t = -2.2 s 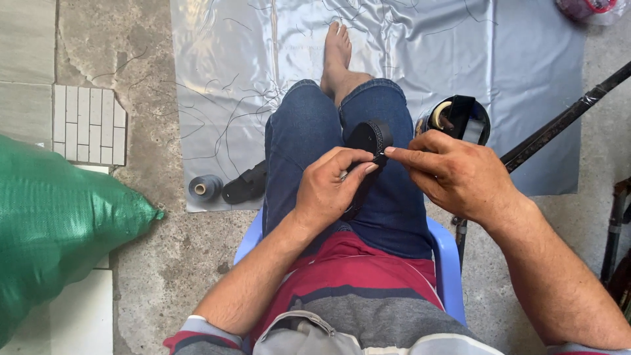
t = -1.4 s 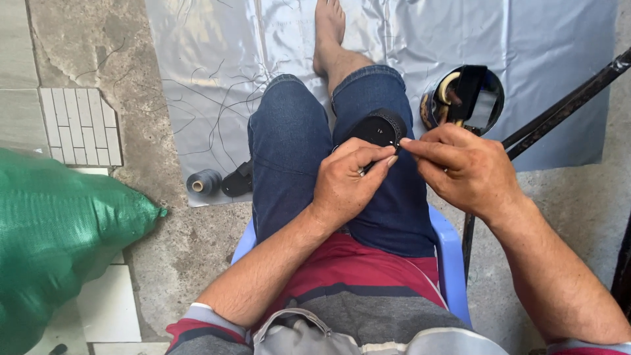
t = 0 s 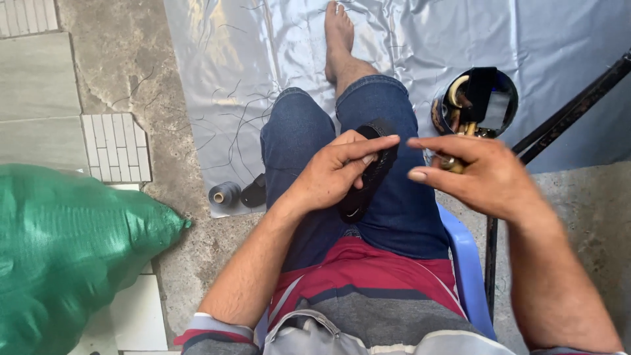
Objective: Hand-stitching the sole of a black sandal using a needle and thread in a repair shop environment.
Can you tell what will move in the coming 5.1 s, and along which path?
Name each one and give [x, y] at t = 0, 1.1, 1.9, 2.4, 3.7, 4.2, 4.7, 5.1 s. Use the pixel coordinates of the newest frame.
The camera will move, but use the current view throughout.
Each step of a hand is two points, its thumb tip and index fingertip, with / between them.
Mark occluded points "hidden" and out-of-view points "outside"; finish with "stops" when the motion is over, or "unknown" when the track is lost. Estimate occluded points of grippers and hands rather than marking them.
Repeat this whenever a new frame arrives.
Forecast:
black sandal: [368, 173] [354, 176] [350, 175] [360, 171] [352, 155] [372, 138] [374, 131] [377, 133]
brass-handled stitching awl: [448, 163] hidden [420, 149] [427, 152] [376, 157] [401, 147] [401, 141] [396, 144]
black stitching thread: hidden [355, 164] [376, 168] [384, 160] hidden [296, 164] [294, 158] [294, 159]
left hand: [370, 159]/[391, 138] [344, 163]/[348, 143] [328, 205]/[343, 206] [366, 158]/[366, 138] [365, 172]/[363, 162] [389, 159]/[390, 152] [394, 156]/[393, 148] [387, 161]/[387, 153]
right hand: [417, 174]/[411, 143] [446, 137]/[446, 137] [391, 155]/[389, 149] [394, 160]/[391, 153] [411, 164]/[377, 152] [424, 157]/[404, 140] [424, 144]/[404, 137] [411, 152]/[403, 137]

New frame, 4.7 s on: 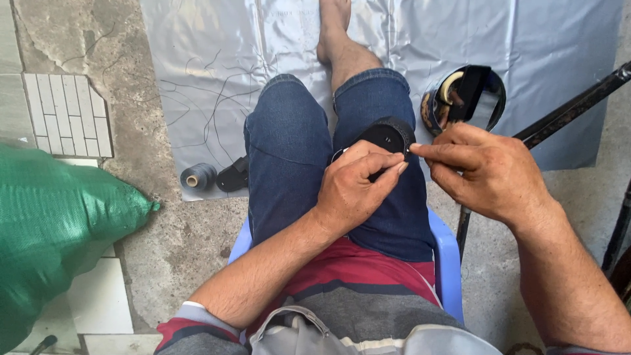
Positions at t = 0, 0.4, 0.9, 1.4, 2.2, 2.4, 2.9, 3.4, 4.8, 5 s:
black sandal: [383, 139] [386, 142] [391, 165] [377, 179] [364, 166] [366, 161] [361, 228] [341, 212] [362, 191] [363, 183]
brass-handled stitching awl: [409, 152] [406, 156] [431, 155] [456, 154] [438, 187] [426, 208] [427, 256] hidden [448, 163] [440, 163]
black stitching thread: [291, 161] [292, 163] [365, 161] [439, 158] hidden hidden hidden hidden [392, 169] [380, 172]
left hand: [402, 168]/[401, 160] [394, 174]/[395, 165] [395, 177]/[404, 165] [394, 166]/[414, 146] [369, 197]/[383, 163] [363, 199]/[375, 163] [360, 248]/[358, 197] [327, 225]/[325, 177] [347, 198]/[344, 143] [369, 174]/[370, 150]
right hand: [433, 158]/[413, 149] [421, 166]/[414, 149] [427, 179]/[413, 155] [491, 191]/[459, 150] [397, 187]/[401, 182] [380, 206]/[383, 194] [394, 261]/[388, 255] [345, 221]/[341, 211] [417, 168]/[408, 159] [410, 167]/[405, 161]

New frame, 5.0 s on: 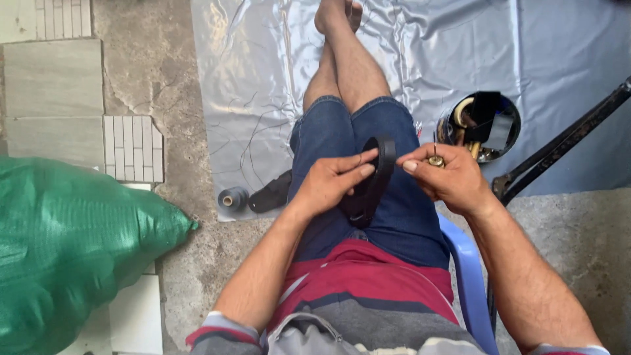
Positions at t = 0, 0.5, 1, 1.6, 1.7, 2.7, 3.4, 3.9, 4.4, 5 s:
black sandal: [371, 182] [365, 161] [377, 190] [368, 186] [368, 186] [377, 170] [382, 169] [384, 170] [393, 178] [376, 182]
brass-handled stitching awl: [435, 160] [422, 167] [440, 191] [400, 190] [391, 194] [402, 185] [405, 178] [403, 189] [414, 194] [429, 199]
black stitching thread: [381, 165] [352, 170] [365, 193] hidden hidden hidden [311, 186] [397, 193] hidden hidden
left hand: [374, 171]/[374, 153] [372, 186]/[360, 152] [390, 217]/[382, 187] [268, 189]/[269, 171] [318, 199]/[331, 181] [391, 193]/[391, 188] [401, 188]/[402, 183] [389, 195]/[396, 190] [395, 188]/[412, 174] [374, 204]/[376, 162]
right hand: [409, 164]/[405, 160] [391, 167]/[388, 161] [410, 190]/[407, 189] [430, 208]/[407, 186] [420, 210]/[397, 191] [432, 195]/[404, 178] [423, 190]/[415, 181] [411, 196]/[404, 187] [443, 222]/[423, 189] [405, 201]/[405, 198]

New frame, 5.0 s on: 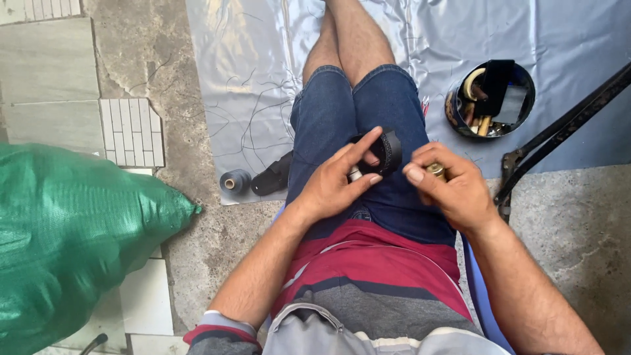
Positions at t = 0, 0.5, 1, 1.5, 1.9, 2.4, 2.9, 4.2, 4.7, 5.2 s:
black sandal: [379, 155] [372, 148] [371, 153] [372, 152] [377, 147] [365, 158] [367, 154] [382, 140] stops
brass-handled stitching awl: [435, 171] [396, 171] [415, 165] [432, 159] [433, 162] [424, 140] [386, 159] [416, 149] [407, 149] [407, 156]
black stitching thread: hidden [372, 173] [382, 167] [338, 215] [370, 144] hidden hidden hidden [313, 162] [402, 159]
left hand: [376, 178]/[378, 132] [364, 172]/[367, 137] [358, 174]/[366, 168] [340, 222]/[357, 228] [377, 160]/[379, 139] [291, 124]/[301, 121] [367, 174]/[367, 152] [410, 160]/[408, 156] [403, 163]/[404, 157] [394, 165]/[403, 159]
right hand: [409, 173]/[410, 170] [380, 171]/[379, 164] [584, 102]/[573, 85] [407, 165]/[406, 161] [409, 167]/[407, 162] [435, 158]/[419, 140] [418, 172]/[391, 157] [438, 159]/[422, 144] [427, 156]/[416, 146] [427, 169]/[410, 148]

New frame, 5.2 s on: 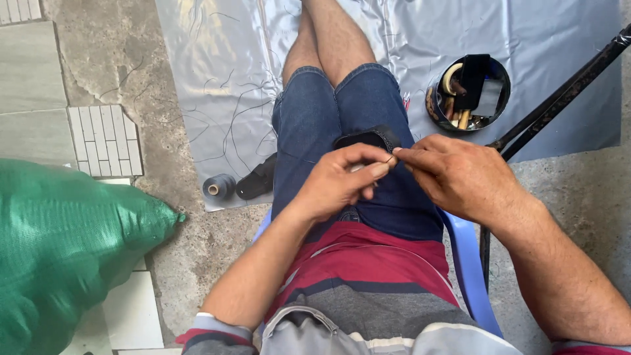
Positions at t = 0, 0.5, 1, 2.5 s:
black sandal: [369, 141] [380, 153] [367, 156] [347, 164]
brass-handled stitching awl: [392, 157] [418, 158] [446, 159] hidden
black stitching thread: [387, 161] [405, 156] [422, 150] [340, 173]
left hand: [379, 167]/[389, 160] [380, 160]/[398, 141] [364, 163]/[380, 142] [321, 161]/[329, 149]
right hand: [412, 169]/[395, 149] [424, 181]/[401, 154] [416, 173]/[410, 134] [469, 124]/[470, 111]

